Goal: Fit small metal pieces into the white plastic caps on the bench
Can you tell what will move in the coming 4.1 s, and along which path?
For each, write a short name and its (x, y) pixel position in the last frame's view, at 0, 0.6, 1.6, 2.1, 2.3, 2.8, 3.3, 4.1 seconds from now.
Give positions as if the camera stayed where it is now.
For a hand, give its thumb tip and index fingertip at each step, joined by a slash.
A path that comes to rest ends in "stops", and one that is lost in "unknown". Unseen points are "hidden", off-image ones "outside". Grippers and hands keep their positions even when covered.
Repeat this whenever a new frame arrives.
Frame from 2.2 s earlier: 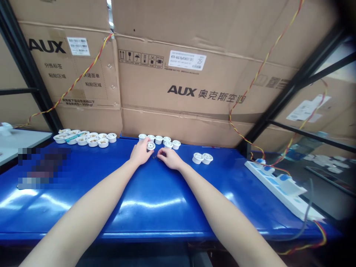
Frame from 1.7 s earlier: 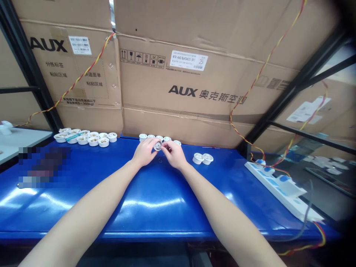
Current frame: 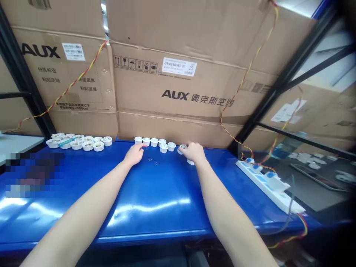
white plastic cap: (182, 149) (181, 153) (173, 160) stops
left hand: (142, 149)/(147, 147) (149, 153)/(150, 151) (150, 154)/(151, 154) (150, 155)/(151, 154) (150, 155)/(151, 154) (150, 154)/(152, 151) (171, 172)/(176, 160) (166, 152)/(168, 152)
right hand: (181, 148)/(185, 149) (179, 147)/(180, 146) (190, 163)/(191, 164) (205, 185)/(204, 185) (200, 182)/(198, 184) (178, 154)/(177, 155) (179, 149)/(178, 149) (166, 153)/(167, 154)

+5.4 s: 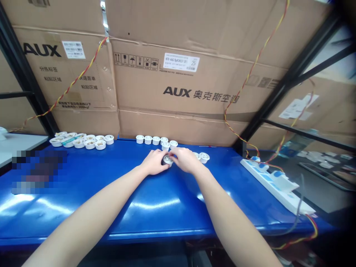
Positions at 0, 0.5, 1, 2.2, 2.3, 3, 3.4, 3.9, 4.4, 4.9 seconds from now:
white plastic cap: (167, 159) (168, 159) (176, 156) (193, 156) stops
white plastic cap: (165, 146) (165, 146) (165, 146) (157, 147) stops
left hand: (169, 165)/(170, 156) (170, 166)/(171, 155) (145, 145)/(147, 147) (148, 153)/(153, 144) (148, 153)/(151, 148) (149, 150)/(150, 153) (155, 145)/(156, 148) (157, 145)/(159, 145) (158, 152)/(157, 145) (158, 153)/(160, 143)
right hand: (171, 156)/(169, 158) (172, 155)/(167, 155) (173, 155)/(172, 152) (160, 152)/(157, 146) (160, 154)/(157, 146) (158, 155)/(155, 147) (157, 148)/(155, 146) (159, 146)/(156, 145) (161, 147)/(159, 147) (160, 148)/(158, 148)

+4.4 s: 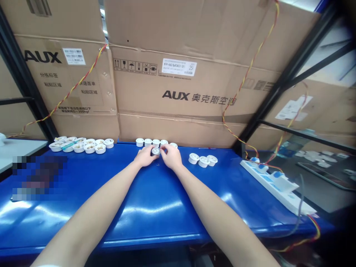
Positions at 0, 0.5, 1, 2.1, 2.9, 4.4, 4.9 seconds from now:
white plastic cap: (156, 151) (157, 151) (156, 150) hidden (184, 159) stops
white plastic cap: (174, 146) (174, 146) (174, 146) (172, 147) (153, 152) stops
left hand: (159, 155)/(157, 148) (159, 156)/(161, 146) (158, 154)/(158, 145) (150, 153)/(155, 150) (153, 155)/(158, 151) (154, 156)/(156, 149) (156, 155)/(159, 146)
right hand: (161, 150)/(160, 150) (160, 151)/(159, 151) (159, 151)/(157, 149) (169, 153)/(171, 147) (160, 164)/(156, 164) (158, 164)/(157, 165) (162, 151)/(161, 153)

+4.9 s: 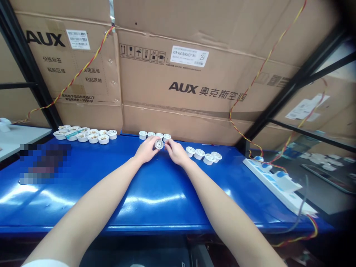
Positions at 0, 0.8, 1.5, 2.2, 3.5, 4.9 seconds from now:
white plastic cap: (159, 145) (162, 147) (163, 144) (179, 148) (191, 150) (191, 150)
white plastic cap: (167, 137) (167, 137) (167, 137) (167, 137) (156, 146) (156, 146)
right hand: (165, 145)/(164, 147) (165, 145)/(165, 146) (167, 140)/(165, 145) (173, 147)/(176, 145) (166, 151)/(163, 150) (162, 145)/(162, 148)

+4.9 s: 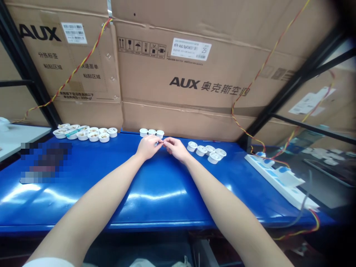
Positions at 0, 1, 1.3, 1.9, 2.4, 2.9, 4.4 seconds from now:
white plastic cap: (157, 143) (161, 139) (156, 140) (159, 140) (162, 142) (164, 141) (188, 145)
white plastic cap: (144, 132) (144, 132) (144, 132) (144, 132) (144, 132) (144, 132) (151, 141)
left hand: (163, 143)/(163, 144) (157, 145)/(156, 136) (158, 145)/(157, 138) (159, 143)/(162, 135) (162, 144)/(165, 136) (159, 146)/(164, 135) (151, 143)/(151, 142)
right hand: (164, 142)/(163, 145) (164, 141)/(163, 142) (162, 143)/(162, 145) (163, 141)/(161, 140) (164, 139)/(167, 139) (160, 145)/(161, 137) (156, 153)/(157, 152)

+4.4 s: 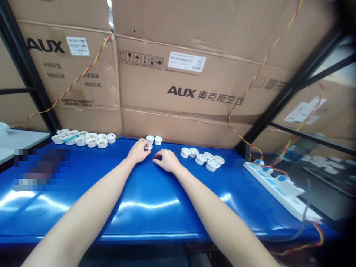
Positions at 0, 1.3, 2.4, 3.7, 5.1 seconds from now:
white plastic cap: (148, 147) (156, 147) (160, 148) (176, 149) (180, 151)
left hand: (149, 150)/(148, 149) (154, 151)/(159, 143) (161, 152)/(162, 143) (149, 147)/(147, 143) (153, 149)/(150, 143)
right hand: (154, 160)/(154, 159) (162, 146)/(159, 148) (161, 145)/(161, 143) (170, 149)/(174, 147) (156, 159)/(154, 159)

